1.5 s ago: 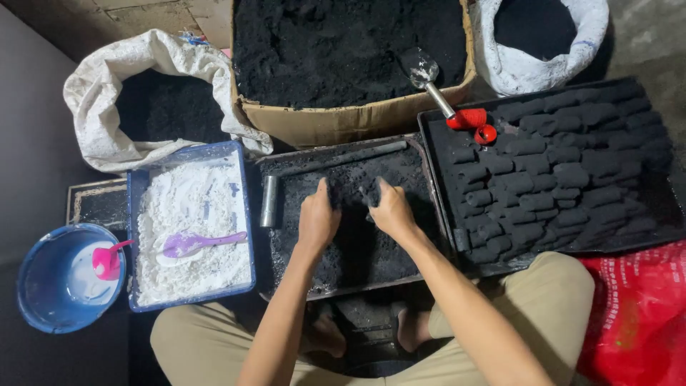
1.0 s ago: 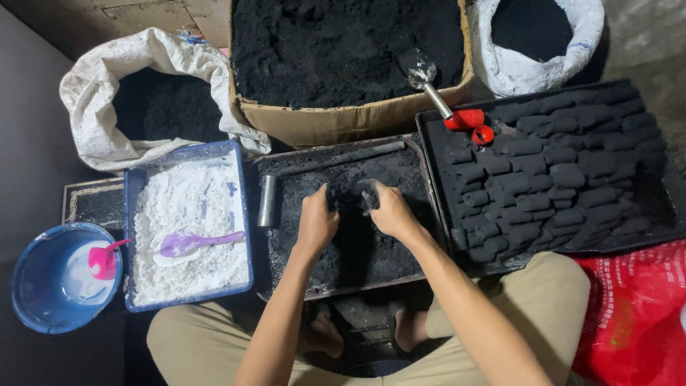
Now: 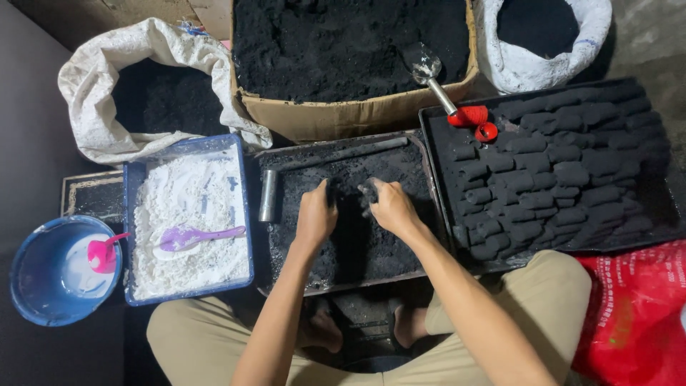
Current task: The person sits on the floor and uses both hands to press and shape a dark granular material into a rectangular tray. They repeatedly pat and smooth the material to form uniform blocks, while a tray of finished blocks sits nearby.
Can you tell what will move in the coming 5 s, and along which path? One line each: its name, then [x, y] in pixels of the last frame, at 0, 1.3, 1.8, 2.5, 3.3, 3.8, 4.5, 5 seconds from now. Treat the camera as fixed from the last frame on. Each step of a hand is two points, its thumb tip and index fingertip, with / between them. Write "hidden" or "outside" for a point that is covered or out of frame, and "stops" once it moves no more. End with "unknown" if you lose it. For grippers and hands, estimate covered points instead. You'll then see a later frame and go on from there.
left hand: [332, 197]/[335, 193] [335, 240]/[330, 205] [330, 215]/[324, 197] [326, 244]/[328, 194] [327, 214]/[324, 208] [351, 203]/[349, 186] [345, 199]/[349, 194] [353, 220]/[337, 191]
right hand: [376, 201]/[375, 187] [376, 202]/[371, 193] [365, 210]/[352, 194] [369, 239]/[356, 198] [382, 214]/[380, 192] [381, 212]/[378, 190] [375, 204]/[381, 179] [357, 238]/[377, 179]

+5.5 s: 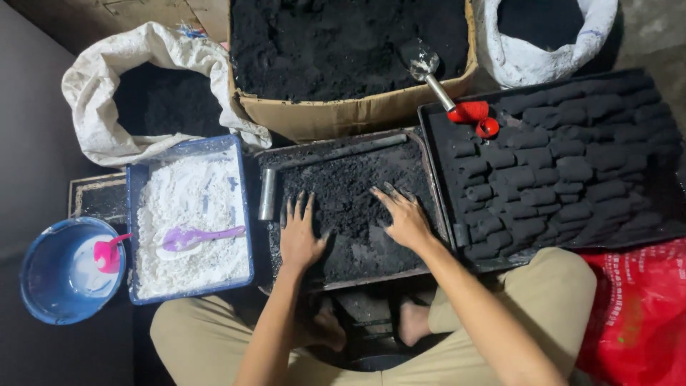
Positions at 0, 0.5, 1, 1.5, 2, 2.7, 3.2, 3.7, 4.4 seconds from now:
left hand: [330, 234]/[312, 192] [328, 228]/[314, 196] [328, 226]/[313, 197] [328, 222]/[313, 197] [325, 219]/[312, 198] [327, 220]/[314, 199] [330, 222]/[313, 200] [330, 224]/[313, 200] [325, 219]/[312, 201]
right hand: [380, 223]/[374, 192] [347, 241]/[344, 196] [364, 229]/[352, 206] [358, 247]/[344, 205] [352, 234]/[343, 209] [363, 243]/[346, 215] [356, 235]/[345, 216] [362, 234]/[348, 215] [369, 213]/[368, 187]

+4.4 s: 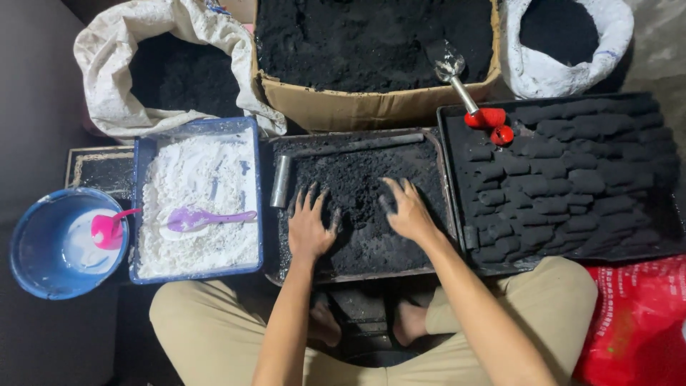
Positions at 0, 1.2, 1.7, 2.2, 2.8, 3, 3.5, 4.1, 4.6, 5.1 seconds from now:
left hand: [340, 211]/[327, 192] [342, 213]/[327, 192] [340, 210]/[328, 191] [341, 210]/[328, 191] [341, 210]/[328, 192] [340, 210]/[328, 192] [342, 211]/[328, 191] [340, 211]/[331, 187] [341, 225]/[331, 201] [358, 209]/[354, 174]
right hand: [384, 209]/[385, 182] [382, 224]/[370, 201] [389, 214]/[382, 185] [384, 205]/[381, 187] [380, 187]/[386, 163] [353, 203]/[361, 180] [369, 218]/[394, 188] [347, 225]/[351, 182] [381, 202]/[379, 191] [392, 201]/[389, 180]

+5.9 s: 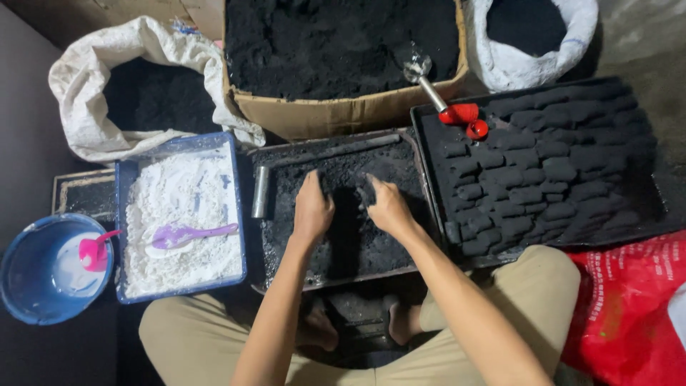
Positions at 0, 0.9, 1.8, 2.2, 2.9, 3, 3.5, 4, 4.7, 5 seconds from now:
left hand: [326, 196]/[320, 174] [316, 191]/[319, 183] [326, 192]/[324, 178] [324, 193]/[331, 187] [332, 205]/[331, 207] [330, 199]/[327, 207] [335, 200]/[325, 170] [352, 210]/[328, 183] [341, 244]/[315, 203] [334, 240]/[326, 195]
right hand: [374, 204]/[369, 178] [369, 203]/[367, 174] [367, 197]/[364, 180] [374, 204]/[369, 179] [376, 203]/[374, 186] [377, 204]/[376, 187] [361, 213]/[369, 181] [356, 230]/[353, 177] [323, 209]/[323, 190] [363, 235]/[340, 210]

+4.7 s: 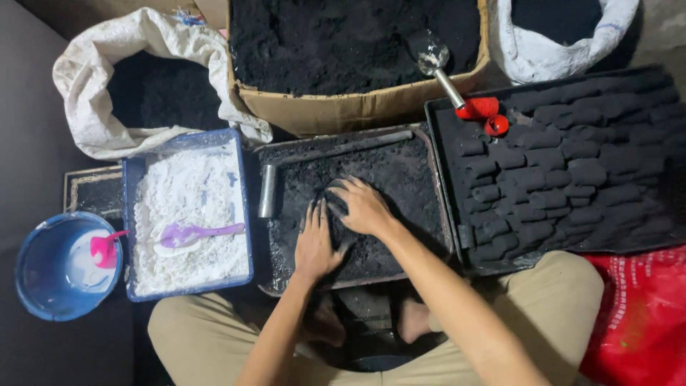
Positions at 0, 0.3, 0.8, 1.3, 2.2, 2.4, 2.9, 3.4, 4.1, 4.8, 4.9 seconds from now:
black granular charcoal mixture: [347, 217] [352, 219] [358, 215] [369, 217] [361, 214] stops
left hand: [350, 246]/[324, 203] [343, 240]/[335, 195] [335, 216]/[330, 193] [348, 219]/[351, 196] [340, 195]/[337, 179] [348, 200]/[338, 174] [335, 190]/[339, 181] [331, 197]/[333, 165] [337, 201]/[339, 181] [340, 220]/[334, 179] [346, 228]/[325, 189]
right hand: [332, 210]/[332, 190] [373, 237]/[350, 211] [383, 205]/[383, 187] [413, 201]/[416, 199] [389, 194]/[381, 173] [382, 200]/[379, 177] [390, 192]/[386, 177] [396, 197]/[391, 173] [391, 203]/[389, 179] [397, 247]/[397, 189] [385, 257]/[395, 192]

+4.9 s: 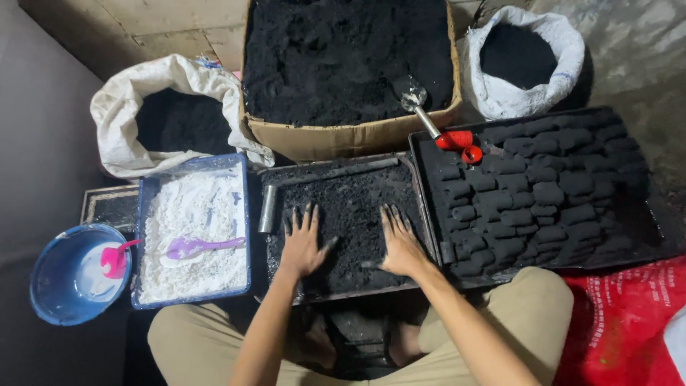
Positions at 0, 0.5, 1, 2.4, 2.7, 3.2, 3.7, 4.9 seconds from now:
left hand: [336, 240]/[318, 206] [323, 234]/[315, 208] [323, 234]/[316, 212] [323, 234]/[317, 214] [323, 236]/[316, 214] [320, 233]/[317, 214] [320, 235]/[315, 215] [323, 239]/[316, 215]
right hand: [371, 267]/[380, 208] [332, 236]/[331, 209] [359, 217]/[357, 195] [367, 208]/[362, 191] [362, 207]/[358, 193] [354, 243]/[341, 228] [360, 217]/[351, 191] [365, 214]/[356, 188]

